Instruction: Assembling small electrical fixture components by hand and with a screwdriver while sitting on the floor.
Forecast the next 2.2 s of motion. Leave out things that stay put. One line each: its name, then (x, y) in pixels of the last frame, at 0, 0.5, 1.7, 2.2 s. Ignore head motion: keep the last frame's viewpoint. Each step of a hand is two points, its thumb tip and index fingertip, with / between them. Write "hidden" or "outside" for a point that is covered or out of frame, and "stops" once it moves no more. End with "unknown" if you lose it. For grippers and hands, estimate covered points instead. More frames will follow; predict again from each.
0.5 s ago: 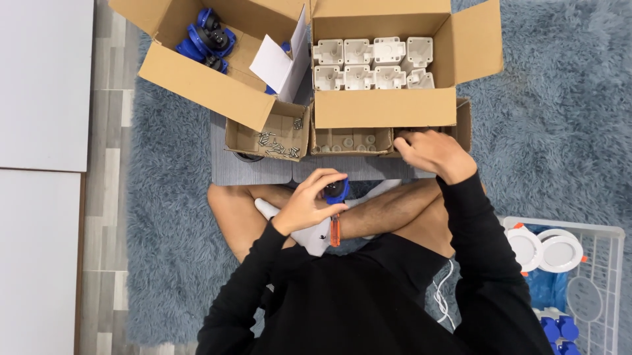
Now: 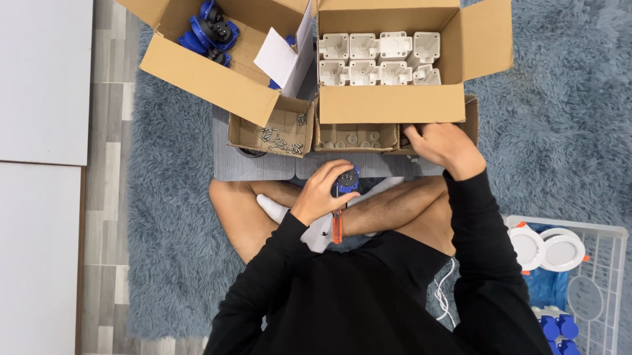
right hand: (407, 127)/(420, 136) (435, 127)/(431, 120) (447, 130)/(434, 130) (445, 137)/(436, 130)

